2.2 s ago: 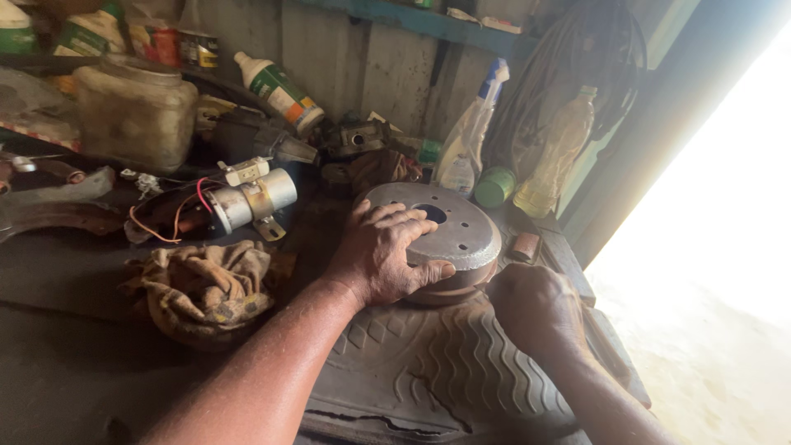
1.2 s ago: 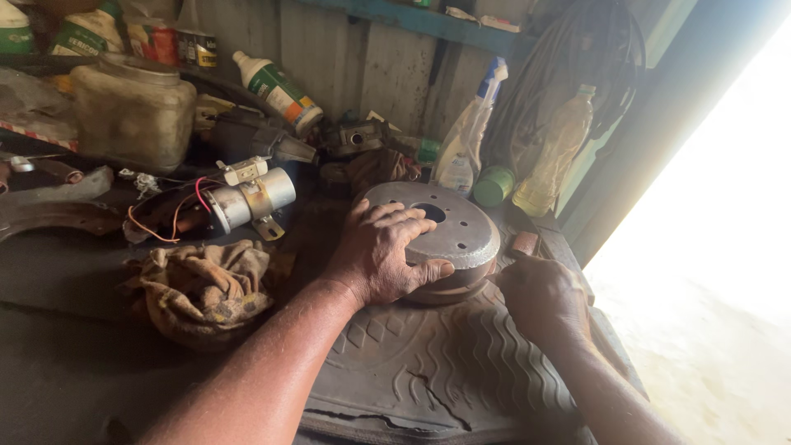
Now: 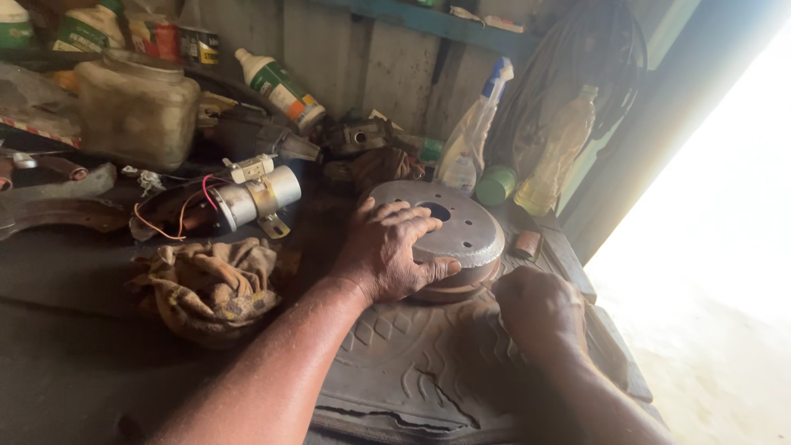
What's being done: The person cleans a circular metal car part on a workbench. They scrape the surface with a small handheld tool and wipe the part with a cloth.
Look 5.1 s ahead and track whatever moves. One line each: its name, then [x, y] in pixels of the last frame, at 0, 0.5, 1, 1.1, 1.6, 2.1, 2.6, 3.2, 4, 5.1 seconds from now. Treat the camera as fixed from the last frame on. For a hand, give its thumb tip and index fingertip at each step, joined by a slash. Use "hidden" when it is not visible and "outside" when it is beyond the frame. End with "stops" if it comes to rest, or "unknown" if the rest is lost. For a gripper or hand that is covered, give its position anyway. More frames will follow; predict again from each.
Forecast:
small thin scraper tool: [489, 287] [489, 285] [488, 283] [488, 283] hidden hidden hidden [488, 287] hidden [501, 265]

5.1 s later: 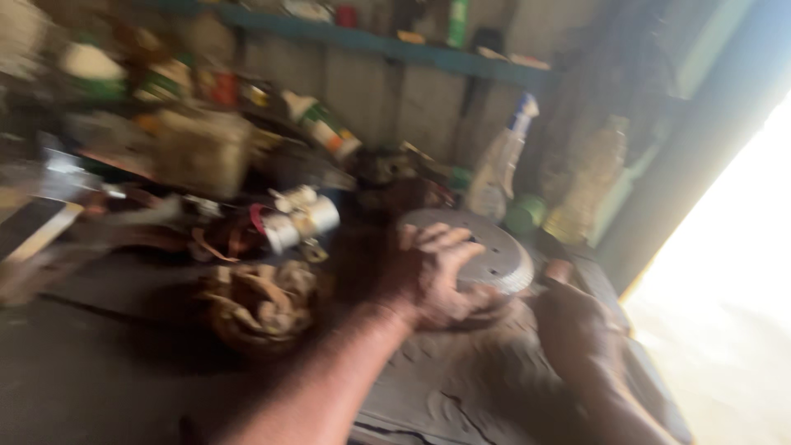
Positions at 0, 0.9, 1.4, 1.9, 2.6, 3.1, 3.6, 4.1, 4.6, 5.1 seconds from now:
round metal brake drum: [470, 262] [529, 255] [529, 255] [529, 255] [529, 255] [529, 255] [529, 255] [529, 255] [529, 255] [515, 267]
dirty tan cloth rag: [262, 307] [486, 231] [554, 274] [531, 288] [483, 317] [518, 275] [490, 259] [455, 276] [399, 266] [328, 253]
small thin scraper tool: [534, 288] [590, 257] [604, 253] [608, 257] [611, 253] [615, 254] [616, 255] [610, 255] [596, 257] [596, 263]
left hand: [497, 295]/[477, 245] [484, 242]/[492, 200] [533, 274]/[527, 258] [546, 298]/[549, 282] [452, 335]/[461, 302] [517, 227]/[527, 205] [548, 297]/[546, 274] [490, 335]/[497, 311] [325, 281]/[342, 272] [446, 319]/[465, 247]
right hand: [546, 309]/[546, 315] [594, 269]/[592, 272] [615, 260]/[618, 269] [619, 260]/[624, 269] [623, 254]/[623, 262] [631, 255]/[631, 262] [634, 254]/[636, 262] [623, 257]/[625, 266] [610, 258]/[610, 265] [609, 264]/[608, 274]

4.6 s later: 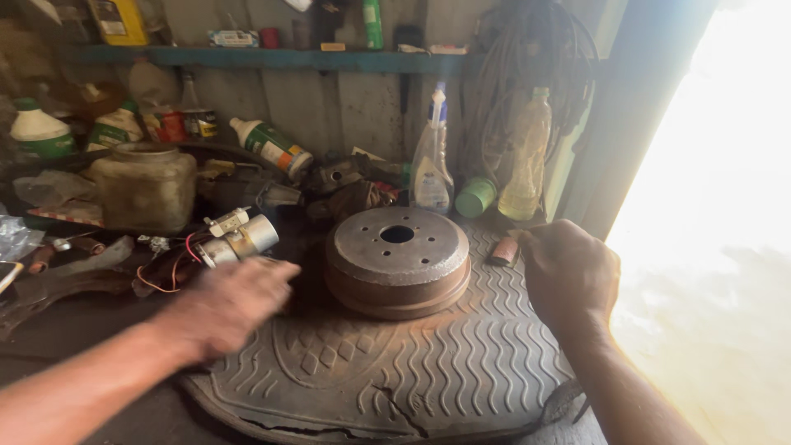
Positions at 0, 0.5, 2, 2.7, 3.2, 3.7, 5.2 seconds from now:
round metal brake drum: [398, 260] [401, 261] [379, 260] [377, 261] [375, 262] [372, 263] [368, 261]
dirty tan cloth rag: [308, 278] [235, 281] stops
small thin scraper tool: [515, 234] [518, 240] [470, 271] [468, 276] [470, 275] [467, 279] [456, 288]
left hand: [259, 301]/[279, 290] [377, 320]/[393, 245] [392, 279]/[379, 248] [389, 280]/[378, 248] [389, 280]/[378, 249] [389, 281]/[378, 249] [401, 295]/[395, 251]
right hand: [525, 233]/[532, 239] [526, 238]/[533, 248] [479, 267]/[483, 271] [474, 274]/[480, 276] [474, 274]/[481, 275] [471, 276]/[481, 278] [456, 286]/[467, 288]

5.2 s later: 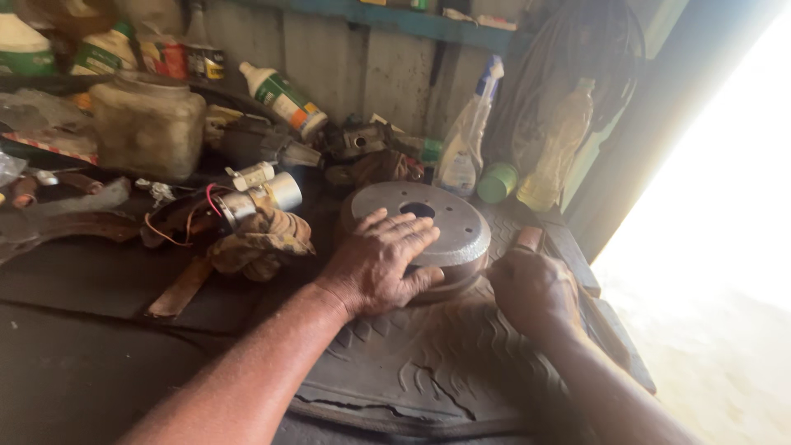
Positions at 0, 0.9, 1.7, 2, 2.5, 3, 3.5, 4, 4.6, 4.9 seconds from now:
right hand: [487, 270]/[494, 273] [486, 272]/[493, 276] [479, 275]/[485, 282] [481, 273]/[486, 280] [478, 275]/[488, 282] [484, 275]/[489, 283] [488, 278]/[491, 281] [490, 275]/[497, 279] [485, 279]/[491, 280] [509, 275]/[510, 271]

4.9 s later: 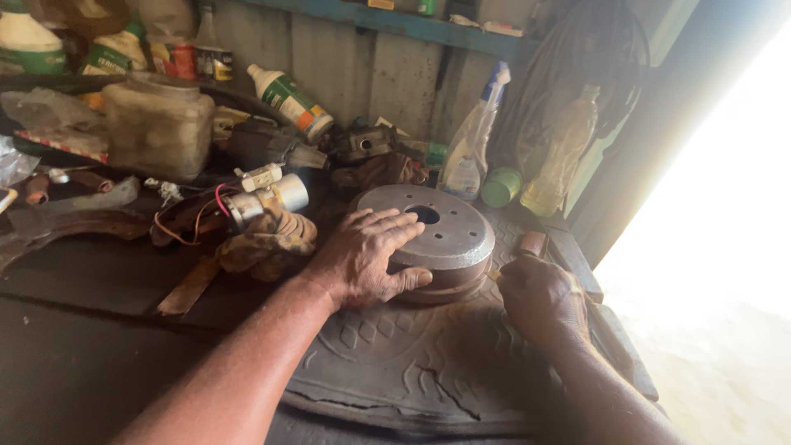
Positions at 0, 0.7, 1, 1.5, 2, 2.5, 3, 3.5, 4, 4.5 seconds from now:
right hand: [504, 276]/[505, 272] [508, 266]/[510, 259] [505, 263]/[510, 262] [505, 266]/[501, 263] [498, 270]/[501, 270] [498, 272]/[501, 280] [490, 275]/[496, 279] [490, 276]/[495, 283] [486, 274]/[492, 284] [482, 275]/[488, 284]

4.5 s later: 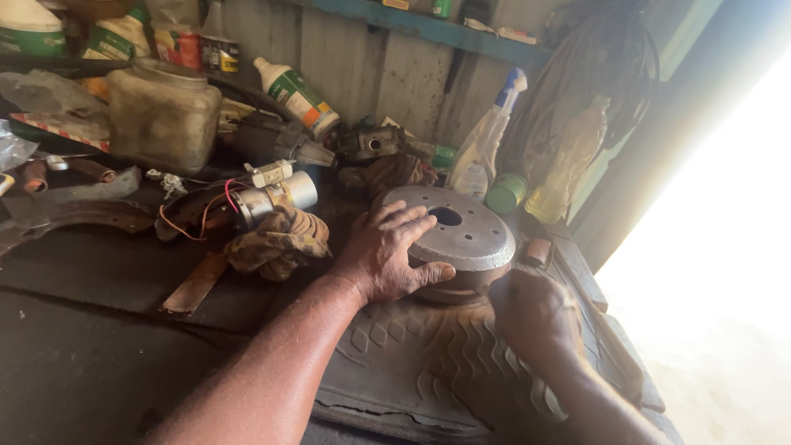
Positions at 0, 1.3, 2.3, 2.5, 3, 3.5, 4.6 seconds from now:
right hand: [499, 286]/[502, 294] [508, 290]/[510, 292] [503, 287]/[508, 295] [502, 288]/[506, 293] [508, 284]/[510, 291] [508, 287]/[509, 289] [516, 288]/[516, 297]

